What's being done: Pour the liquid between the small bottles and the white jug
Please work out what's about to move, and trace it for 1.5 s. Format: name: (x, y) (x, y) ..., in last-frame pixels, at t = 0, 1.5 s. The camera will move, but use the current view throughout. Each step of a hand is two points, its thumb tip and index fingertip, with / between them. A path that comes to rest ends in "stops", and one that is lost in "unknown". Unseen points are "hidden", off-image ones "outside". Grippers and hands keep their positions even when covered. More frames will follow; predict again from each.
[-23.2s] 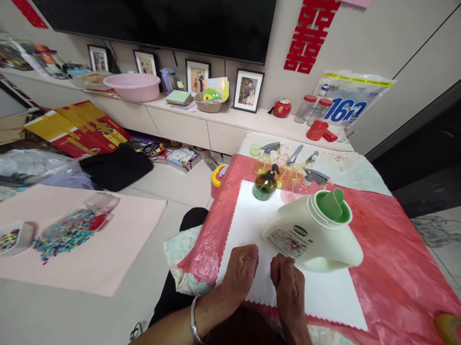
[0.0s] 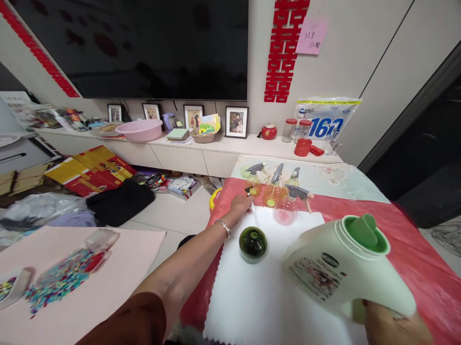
black pump cap with tube: (249, 193) (252, 231)
left hand: (253, 196)/(251, 201) (255, 241)/(253, 231)

